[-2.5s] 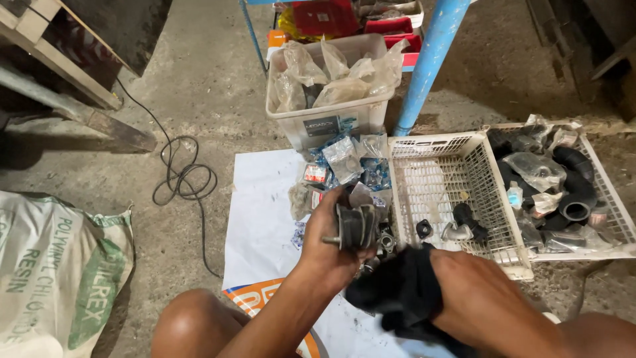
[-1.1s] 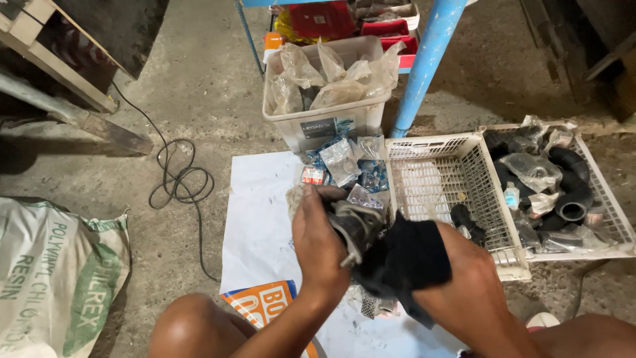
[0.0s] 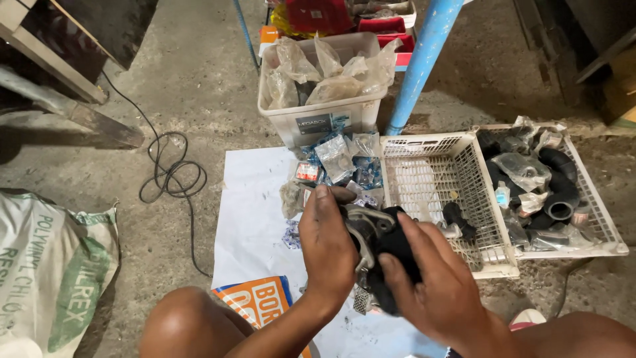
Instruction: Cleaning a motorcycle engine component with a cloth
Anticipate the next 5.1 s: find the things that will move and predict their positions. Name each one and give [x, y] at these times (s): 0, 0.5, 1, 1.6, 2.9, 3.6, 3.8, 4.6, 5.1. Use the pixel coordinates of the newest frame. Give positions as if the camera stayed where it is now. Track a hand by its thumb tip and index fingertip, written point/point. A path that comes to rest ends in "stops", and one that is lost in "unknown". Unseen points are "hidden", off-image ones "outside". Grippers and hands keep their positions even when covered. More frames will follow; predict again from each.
metal and rubber intake manifold: [362, 233] [374, 239] [386, 240] [369, 233] [370, 238] [373, 238] [377, 224] [361, 222] [377, 228]
black cloth: [396, 261] [407, 271] [419, 285] [413, 285] [406, 283] [400, 279] [406, 269] [401, 281] [399, 279]
left hand: [322, 196]/[354, 202] [346, 207]/[364, 205] [386, 225]/[388, 216] [339, 198]/[356, 193] [339, 201]/[356, 195] [352, 196]/[361, 190] [348, 198]/[379, 198] [334, 184]/[364, 187] [365, 201]/[381, 202]
right hand: [385, 259]/[400, 218] [395, 262]/[412, 231] [413, 251]/[421, 250] [406, 262]/[406, 240] [407, 260]/[410, 238] [400, 251]/[410, 226] [412, 242]/[436, 220] [411, 251]/[413, 225] [402, 245]/[399, 231]

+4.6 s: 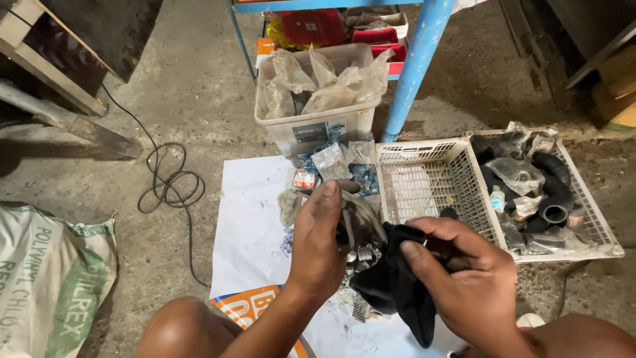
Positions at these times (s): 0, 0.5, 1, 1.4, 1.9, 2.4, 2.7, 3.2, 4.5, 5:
metal and rubber intake manifold: [358, 225] [374, 231] [372, 238] [375, 242] [380, 236] [362, 227] [364, 231] [370, 233] [381, 227] [380, 228]
black cloth: [397, 283] [395, 281] [397, 282] [399, 281] [416, 260] [386, 283] [385, 263] [389, 281] [406, 265] [434, 247]
left hand: [330, 188]/[360, 191] [361, 204]/[377, 205] [363, 208]/[375, 208] [376, 216]/[382, 216] [372, 203]/[386, 208] [347, 189]/[367, 206] [349, 197]/[371, 216] [363, 204]/[373, 204] [381, 213]/[391, 197] [362, 202]/[394, 199]
right hand: [407, 253]/[409, 228] [399, 247]/[396, 233] [399, 252]/[396, 241] [400, 253]/[400, 237] [435, 225]/[433, 205] [396, 250]/[397, 229] [397, 236]/[397, 242] [403, 239]/[402, 231] [409, 230]/[411, 221] [468, 211]/[457, 194]

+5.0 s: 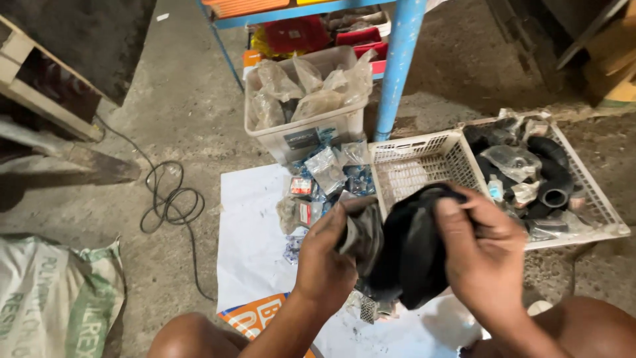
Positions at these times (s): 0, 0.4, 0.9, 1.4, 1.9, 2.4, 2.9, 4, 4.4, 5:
metal and rubber intake manifold: [362, 234] [359, 225] [381, 255] [352, 235] [359, 234] [369, 228] [368, 230] [375, 231] [372, 228] [374, 240]
black cloth: [413, 249] [378, 272] [406, 275] [380, 268] [383, 269] [390, 279] [394, 288] [402, 284] [411, 255] [405, 264]
left hand: [342, 209]/[373, 203] [334, 204]/[365, 194] [368, 232]/[387, 226] [335, 211]/[358, 217] [341, 215]/[364, 202] [355, 224]/[367, 202] [354, 224]/[360, 198] [375, 233]/[368, 199] [355, 222]/[370, 200] [379, 243]/[379, 215]
right hand: [443, 211]/[432, 195] [382, 251]/[387, 223] [399, 233]/[405, 215] [386, 248]/[386, 215] [383, 250]/[380, 225] [389, 250]/[394, 228] [388, 252]/[392, 241] [420, 220]/[413, 223] [431, 216]/[416, 200] [407, 255]/[408, 245]

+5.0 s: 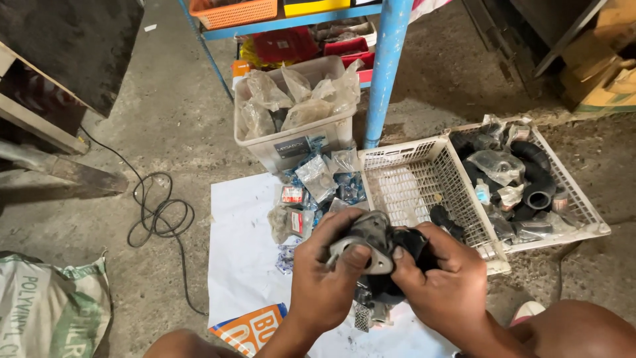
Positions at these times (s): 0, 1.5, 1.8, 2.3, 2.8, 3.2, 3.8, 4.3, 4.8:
metal and rubber intake manifold: [366, 244] [332, 232] [346, 235] [358, 237] [356, 255] [343, 237] [353, 244] [336, 231] [342, 245]
black cloth: [397, 266] [402, 284] [394, 260] [402, 243] [409, 241] [385, 254] [379, 281] [362, 271] [367, 291]
left hand: [370, 247]/[370, 219] [336, 238]/[335, 201] [341, 234]/[345, 204] [331, 210]/[372, 210] [344, 222]/[365, 228] [318, 205]/[350, 208] [342, 229]/[351, 214] [320, 221]/[327, 208] [336, 236]/[329, 215]
right hand: [399, 258]/[400, 248] [390, 258]/[396, 226] [408, 232]/[405, 211] [456, 210]/[422, 205] [456, 196]/[426, 189] [432, 247]/[417, 259] [381, 276]/[367, 238] [365, 290]/[348, 247] [373, 290]/[348, 250]

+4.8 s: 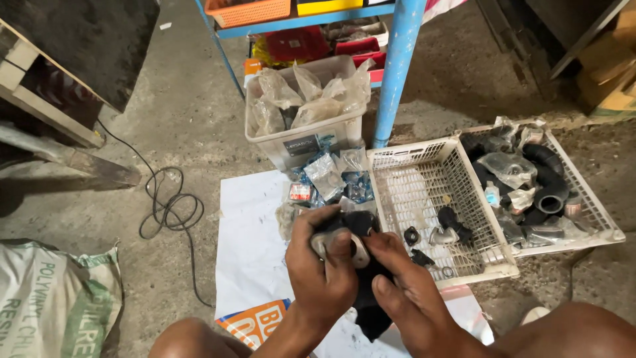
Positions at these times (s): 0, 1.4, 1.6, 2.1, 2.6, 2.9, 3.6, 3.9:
metal and rubber intake manifold: [348, 241] [339, 225] [328, 218] [324, 209] [375, 236] [355, 231] [346, 236] [364, 248]
black cloth: [372, 286] [355, 291] [345, 303] [380, 271] [388, 300] [385, 271] [385, 277] [398, 267]
left hand: [342, 231]/[336, 211] [320, 210]/[330, 198] [303, 205]/[322, 192] [315, 220]/[327, 186] [376, 264]/[365, 195] [339, 220]/[357, 192] [353, 228]/[351, 197] [376, 246]/[375, 210]
right hand: [378, 286]/[354, 245] [375, 283]/[355, 251] [365, 292]/[350, 264] [394, 283]/[392, 242] [409, 259]/[412, 220] [392, 268]/[382, 249] [386, 263]/[386, 253] [391, 253]/[391, 237]

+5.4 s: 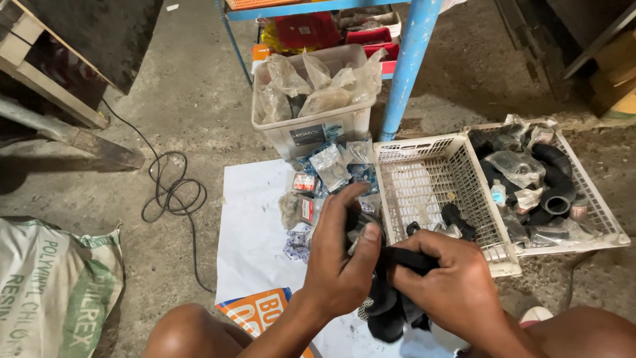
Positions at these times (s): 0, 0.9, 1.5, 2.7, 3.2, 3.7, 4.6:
metal and rubber intake manifold: [358, 237] [381, 253] [386, 275] [369, 228] [363, 237] [373, 253] [376, 263]
black cloth: [392, 290] [404, 294] [412, 278] [391, 295] [395, 265] [411, 286] [411, 289]
left hand: [371, 231]/[367, 188] [399, 256]/[389, 203] [403, 272]/[393, 215] [377, 237]/[363, 182] [377, 233]/[373, 212] [408, 269]/[376, 211] [407, 281]/[387, 234]
right hand: [395, 269]/[400, 266] [408, 267]/[404, 264] [402, 269]/[399, 267] [393, 249]/[383, 238] [398, 247]/[389, 243] [403, 251]/[397, 255] [399, 271]/[389, 268]

